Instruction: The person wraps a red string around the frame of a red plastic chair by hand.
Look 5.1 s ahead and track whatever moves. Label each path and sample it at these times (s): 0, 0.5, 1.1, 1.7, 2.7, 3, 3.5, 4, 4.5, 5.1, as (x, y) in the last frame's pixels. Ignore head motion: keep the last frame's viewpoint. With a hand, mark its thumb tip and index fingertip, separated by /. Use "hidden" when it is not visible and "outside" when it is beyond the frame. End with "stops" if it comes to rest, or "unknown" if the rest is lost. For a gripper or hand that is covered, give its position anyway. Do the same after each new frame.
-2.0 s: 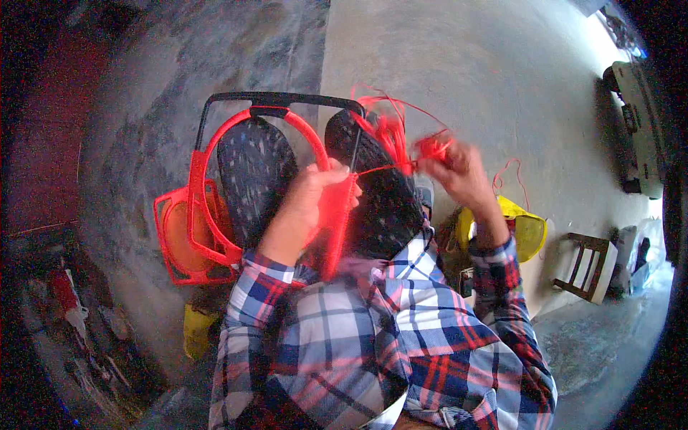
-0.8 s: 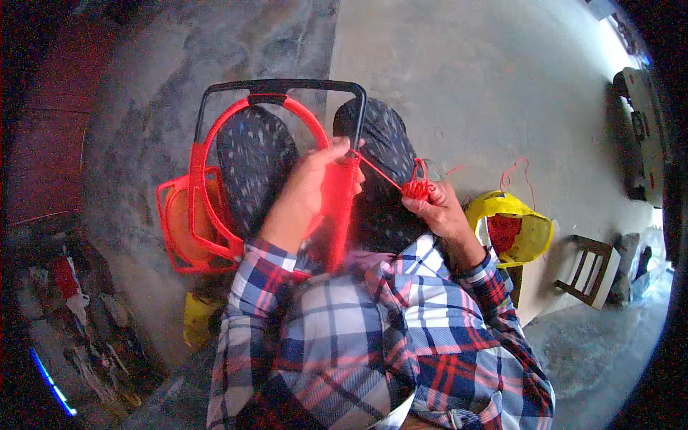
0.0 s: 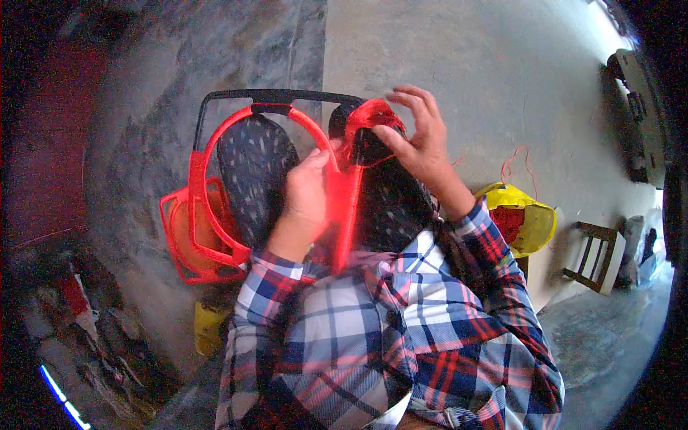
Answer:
bundle of red string: (369, 118) (417, 141) (533, 170) (456, 154) (412, 164) (557, 195) (403, 152) (440, 150) (378, 124) (468, 174)
left hand: (322, 148)/(344, 140) (353, 161)/(360, 166) (353, 160)/(361, 166) (349, 156)/(353, 158) (349, 162)/(348, 165) (342, 159)/(343, 163) (355, 161)/(354, 165) (349, 163)/(355, 158) (332, 151)/(346, 132) (362, 163)/(369, 168)
right hand: (380, 124)/(394, 101) (437, 137)/(435, 142) (537, 159)/(531, 149) (448, 154)/(447, 139) (418, 186)/(414, 168) (569, 188)/(565, 177) (394, 164)/(388, 153) (432, 151)/(430, 148) (368, 134)/(375, 110) (489, 176)/(476, 168)

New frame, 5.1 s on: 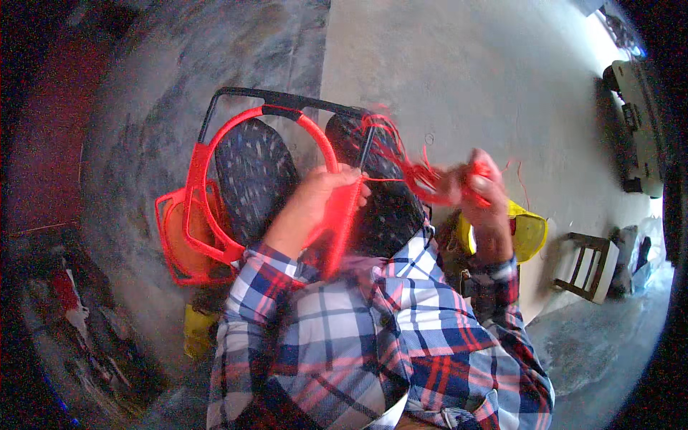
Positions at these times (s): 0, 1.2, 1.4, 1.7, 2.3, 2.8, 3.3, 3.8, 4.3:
bundle of red string: (457, 181) (432, 164) (369, 165) (366, 134) (545, 219) (381, 169) (406, 130) (372, 127) (444, 173)
left hand: (355, 170)/(362, 176) (343, 164)/(347, 169) (348, 171)/(349, 174) (358, 171)/(357, 172) (335, 166)/(337, 170) (347, 162)/(354, 166) (336, 162)/(337, 150) (322, 149)/(346, 150) (357, 166)/(362, 172)
right hand: (477, 182)/(465, 176) (436, 165)/(432, 156) (375, 195)/(362, 165) (356, 155)/(353, 134) (562, 210)/(557, 207) (385, 182)/(381, 181) (414, 140)/(411, 117) (391, 147)/(402, 124) (453, 180)/(450, 168)

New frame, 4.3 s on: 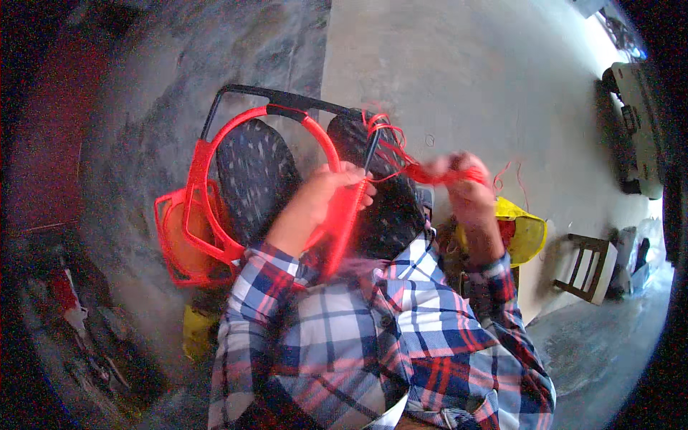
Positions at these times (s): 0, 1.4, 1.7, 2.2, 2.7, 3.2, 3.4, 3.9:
red and black chair frame: (275, 184) (280, 184) (281, 181) (269, 188) (263, 195) (275, 191) stops
bundle of red string: (446, 175) (375, 162) (368, 127) (516, 214) (520, 205) (405, 186) (422, 172) (352, 134)
left hand: (360, 168)/(365, 174) (355, 171)/(358, 176) (363, 173)/(363, 173) (341, 160)/(346, 168) (311, 146)/(324, 148) (340, 154)/(348, 163) (345, 163)/(350, 166) (329, 158)/(330, 134)
right hand: (455, 183)/(452, 171) (382, 176)/(376, 153) (366, 148)/(360, 137) (532, 213)/(518, 202) (508, 210)/(508, 205) (397, 202)/(400, 203) (414, 185)/(410, 176) (358, 137)/(355, 114)

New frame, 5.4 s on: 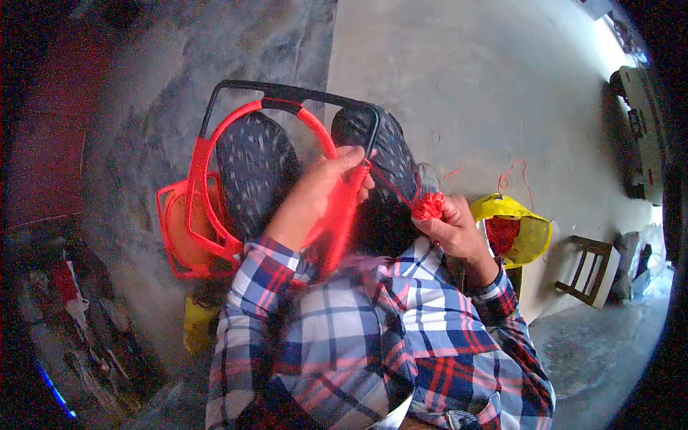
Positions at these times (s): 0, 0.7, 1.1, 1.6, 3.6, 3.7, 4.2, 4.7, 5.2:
bundle of red string: (428, 206) (373, 136) (462, 180) (459, 160) (362, 130) (380, 129) (434, 161) (511, 176) (497, 215)
left hand: (356, 150)/(364, 160) (367, 163)/(368, 167) (358, 158)/(361, 163) (361, 159)/(365, 165) (336, 151)/(346, 131) (335, 150)/(351, 136) (356, 155)/(367, 161) (359, 157)/(367, 163) (355, 152)/(363, 159)
right hand: (420, 223)/(418, 221) (375, 152)/(364, 114) (466, 183)/(455, 168) (449, 161)/(442, 148) (370, 137)/(370, 119) (376, 136)/(380, 118) (457, 168)/(446, 150) (510, 158)/(502, 161) (482, 222)/(481, 220)

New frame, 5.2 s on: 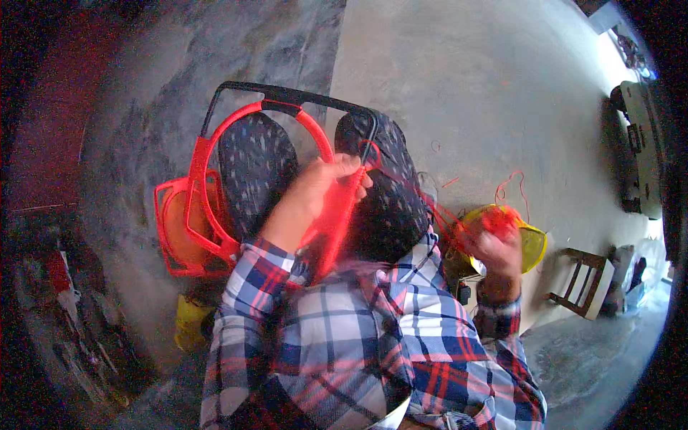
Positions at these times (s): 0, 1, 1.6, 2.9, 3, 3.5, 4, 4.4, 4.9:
bundle of red string: (495, 224) (389, 134) (542, 228) (500, 225) (497, 201) (371, 129) (386, 137) (567, 238) (446, 169)
left hand: (357, 157)/(365, 164) (369, 167)/(371, 172) (353, 158)/(357, 163) (340, 154)/(344, 158) (345, 158)/(350, 157) (331, 147)/(347, 135) (351, 143)/(368, 154) (356, 157)/(362, 162) (358, 157)/(365, 162)
right hand: (480, 231)/(479, 229) (378, 145)/(372, 123) (550, 217)/(547, 219) (493, 226)/(494, 223) (490, 200)/(489, 193) (373, 141)/(372, 118) (403, 169)/(405, 152) (581, 226)/(573, 213) (445, 170)/(440, 162)

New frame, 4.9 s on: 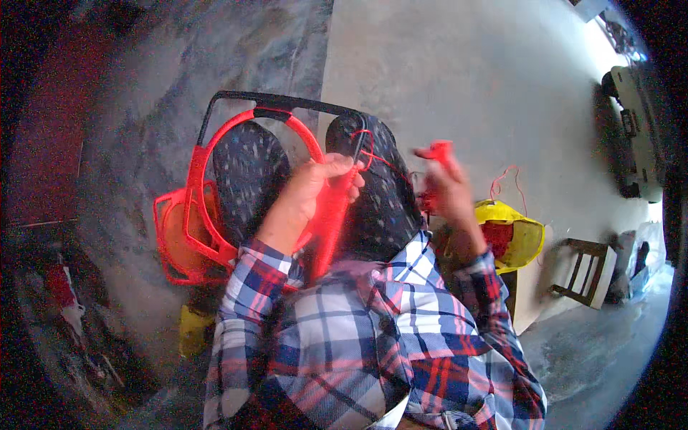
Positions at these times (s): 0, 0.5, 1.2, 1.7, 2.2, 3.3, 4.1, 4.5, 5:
bundle of red string: (437, 167) (476, 179) (375, 137) (534, 231) (412, 165) (373, 130) (568, 231) (452, 157) (457, 191)
left hand: (347, 159)/(355, 164) (342, 155)/(349, 161) (357, 168)/(359, 172) (339, 158)/(346, 164) (344, 158)/(350, 163) (323, 149)/(338, 136) (343, 161)/(351, 166) (350, 160)/(358, 164) (346, 155)/(354, 162)
right hand: (436, 167)/(431, 160) (466, 190)/(462, 176) (374, 152)/(368, 131) (548, 210)/(541, 208) (407, 178)/(403, 171) (368, 134)/(377, 115) (575, 213)/(569, 197) (447, 156)/(442, 143) (450, 195)/(447, 176)

